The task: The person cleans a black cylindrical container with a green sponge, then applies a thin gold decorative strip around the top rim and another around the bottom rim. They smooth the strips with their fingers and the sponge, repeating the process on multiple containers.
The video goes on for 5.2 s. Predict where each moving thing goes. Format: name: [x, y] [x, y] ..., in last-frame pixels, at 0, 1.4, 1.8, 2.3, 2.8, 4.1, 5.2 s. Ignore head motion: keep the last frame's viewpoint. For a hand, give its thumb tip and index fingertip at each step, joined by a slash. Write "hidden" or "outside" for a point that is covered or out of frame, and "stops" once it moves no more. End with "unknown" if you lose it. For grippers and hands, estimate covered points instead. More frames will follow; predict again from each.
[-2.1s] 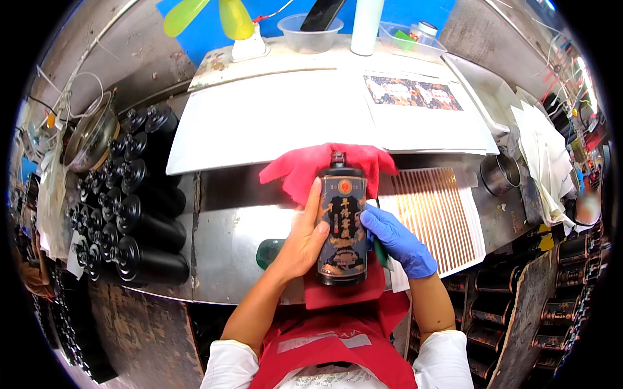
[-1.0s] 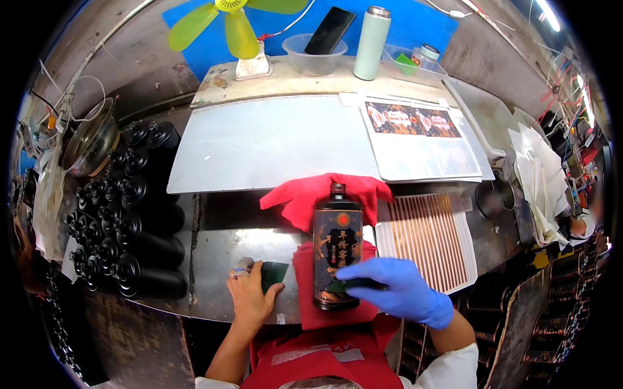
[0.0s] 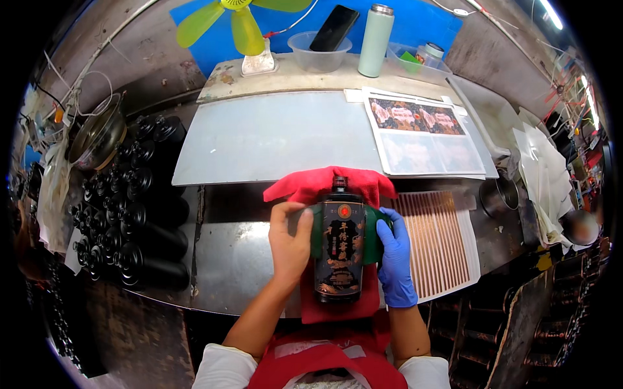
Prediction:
black bottle with decorated label: [340, 243] [331, 240] [310, 246] [331, 245] [345, 244] stops
large green scraper pad: [373, 235] [368, 236] [354, 303] [344, 312] [328, 323] [351, 164] [407, 343]
small green scraper pad: [311, 230] [291, 259] [270, 271] stops
left hand: [308, 213]/[301, 207] [292, 246]/[284, 240] [280, 277]/[268, 254] [328, 293]/[324, 252] [335, 293]/[319, 252] [334, 294]/[320, 256] [337, 311]/[313, 253]
right hand: [377, 224]/[378, 213] [368, 230]/[376, 216] [363, 303]/[365, 291] [351, 309]/[353, 300] [336, 326]/[333, 319] [350, 178]/[353, 163] [414, 314]/[412, 313]

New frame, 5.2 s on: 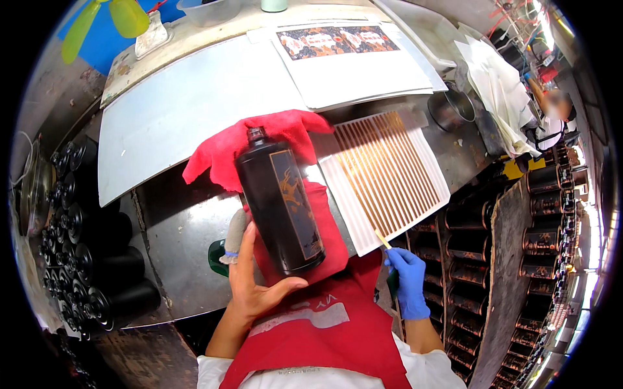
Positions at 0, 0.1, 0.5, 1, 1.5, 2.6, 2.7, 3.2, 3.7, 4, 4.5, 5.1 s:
large green scraper pad: [393, 284] [398, 284] [451, 225] [417, 161] [412, 151] [401, 154] [397, 154] [386, 157] [372, 164] [347, 175] [325, 180] [323, 180]
thin gold strip: [383, 238] [379, 231] [407, 242] [314, 157] [319, 140] [317, 144] [312, 145] [298, 154] [288, 158] [272, 160] [262, 159] [264, 162]
left hand: [304, 279]/[252, 226] [301, 278]/[258, 236] [378, 260]/[374, 255] [242, 192]/[242, 189] [250, 165]/[246, 167] [252, 159]/[234, 163] [249, 160]/[230, 162] [308, 265]/[280, 220] [312, 262]/[322, 234] [315, 284]/[282, 244] [322, 277]/[283, 231] [324, 271]/[301, 226]
right hand: [391, 252]/[388, 251] [395, 253]/[394, 251] [419, 235]/[417, 228] [395, 129]/[395, 136] [397, 117]/[396, 122] [385, 124]/[384, 129] [381, 124]/[380, 130] [366, 130]/[366, 136] [345, 138]/[346, 144] [317, 147]/[318, 151] [291, 149]/[293, 154] [291, 149]/[297, 151]

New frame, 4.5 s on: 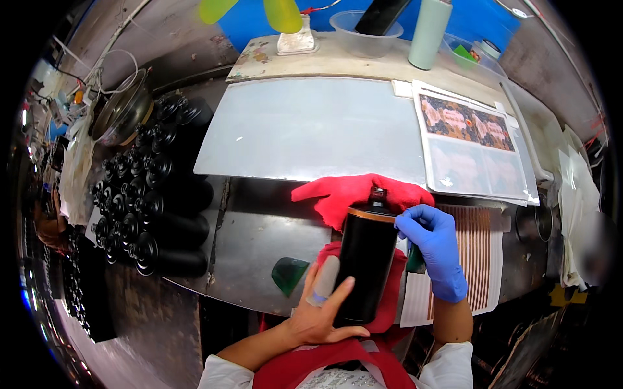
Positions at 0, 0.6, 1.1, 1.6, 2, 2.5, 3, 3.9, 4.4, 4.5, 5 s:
large green scraper pad: [414, 259] [412, 257] [422, 263] [410, 271] [409, 272] [408, 272] [408, 272] [390, 222] [396, 223] [386, 216] [394, 224]
thin gold strip: [372, 216] [371, 217] [374, 219] [380, 220] [381, 220] [377, 217] [376, 220] [362, 209] [365, 207] [356, 204] [358, 204]
left hand: [366, 332]/[358, 283] [370, 327]/[375, 286] [363, 312]/[350, 249] [369, 209]/[340, 167] [372, 211]/[342, 167] [380, 214]/[345, 165] [373, 214]/[343, 169] [368, 309]/[364, 270] [366, 324]/[363, 281] [365, 314]/[371, 275] [364, 321]/[375, 290]
right hand: [400, 220]/[399, 224] [399, 219]/[402, 222] [409, 226]/[408, 230] [400, 236]/[398, 240] [399, 237]/[397, 241] [398, 237]/[397, 241] [398, 236]/[395, 242] [394, 226]/[405, 202] [403, 223]/[415, 200] [393, 220]/[403, 197] [404, 221]/[415, 201]

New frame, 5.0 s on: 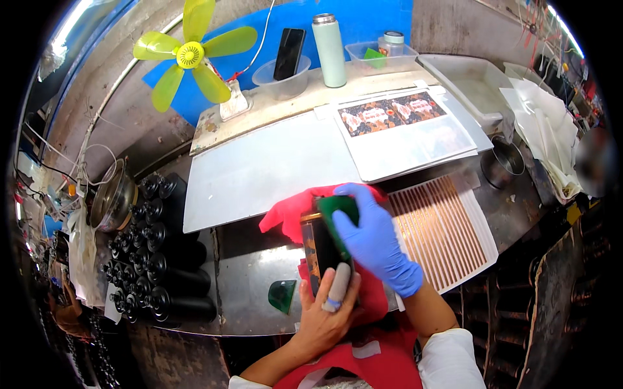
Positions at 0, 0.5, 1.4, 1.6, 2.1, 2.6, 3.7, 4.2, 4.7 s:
black bottle with decorated label: [328, 258] [330, 259] [329, 258] [333, 257] [336, 257] [327, 261] [325, 247] stops
large green scraper pad: [338, 219] [339, 221] [357, 232] [379, 242] [404, 258] [387, 273] hidden [355, 243] [354, 239]
thin gold strip: [311, 217] [312, 218] [319, 216] [326, 215] [321, 216] [322, 221] hidden [327, 223] [328, 222]
left hand: [359, 314]/[351, 282] [362, 315]/[347, 275] [329, 309]/[298, 262] [333, 276]/[301, 223] [381, 256]/[368, 216] [346, 318]/[351, 303] [338, 267]/[338, 225] [310, 216]/[294, 184] [313, 219]/[319, 197]
right hand: [345, 213]/[349, 194] [345, 212]/[351, 193] [360, 221]/[362, 206] [379, 232]/[380, 218] [405, 247]/[405, 232] [380, 259]/[378, 259] [346, 284]/[354, 281] [344, 222]/[346, 210] [340, 217]/[343, 209]

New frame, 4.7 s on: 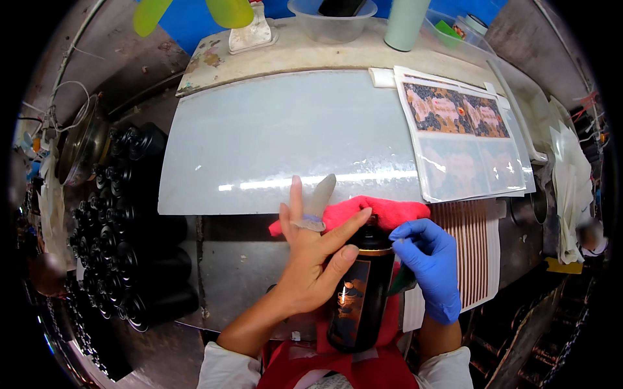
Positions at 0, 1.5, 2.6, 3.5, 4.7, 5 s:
black bottle with decorated label: [362, 290] [363, 291] [365, 288] [374, 282] [367, 288] [356, 303]
large green scraper pad: [400, 280] [396, 282] [402, 306] hidden hidden hidden
thin gold strip: [374, 252] [369, 253] [370, 250] [369, 246] [375, 249] [357, 281]
left hand: [358, 247]/[370, 214] [363, 239]/[375, 210] [347, 360]/[354, 318] [384, 345]/[387, 334] [376, 299]/[364, 250] [342, 309]/[317, 257]
right hand: [389, 245]/[393, 233] [377, 246]/[385, 237] [405, 264]/[407, 239] [416, 263]/[379, 237] [389, 286]/[393, 252] [373, 314]/[383, 271]

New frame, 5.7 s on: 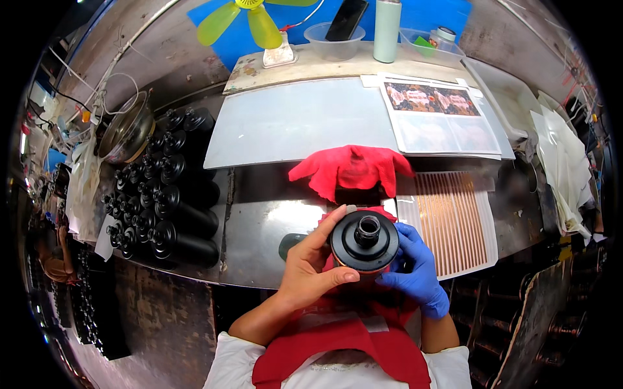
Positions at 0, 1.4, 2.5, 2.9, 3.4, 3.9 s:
black bottle with decorated label: [364, 248] [356, 213] [358, 215] stops
large green scraper pad: hidden hidden [453, 240] [472, 289] [418, 316] [449, 312]
thin gold strip: [362, 271] [359, 176] [361, 172] stops
left hand: [359, 276]/[346, 211] [345, 216]/[330, 173] [347, 278]/[325, 203] [349, 264]/[335, 226] [352, 265]/[338, 225] [357, 273]/[335, 228]
right hand: [375, 283]/[385, 231] [360, 233]/[383, 200] [469, 197]/[448, 199] [485, 257]/[478, 261] [429, 287]/[426, 285] [453, 275]/[456, 273]

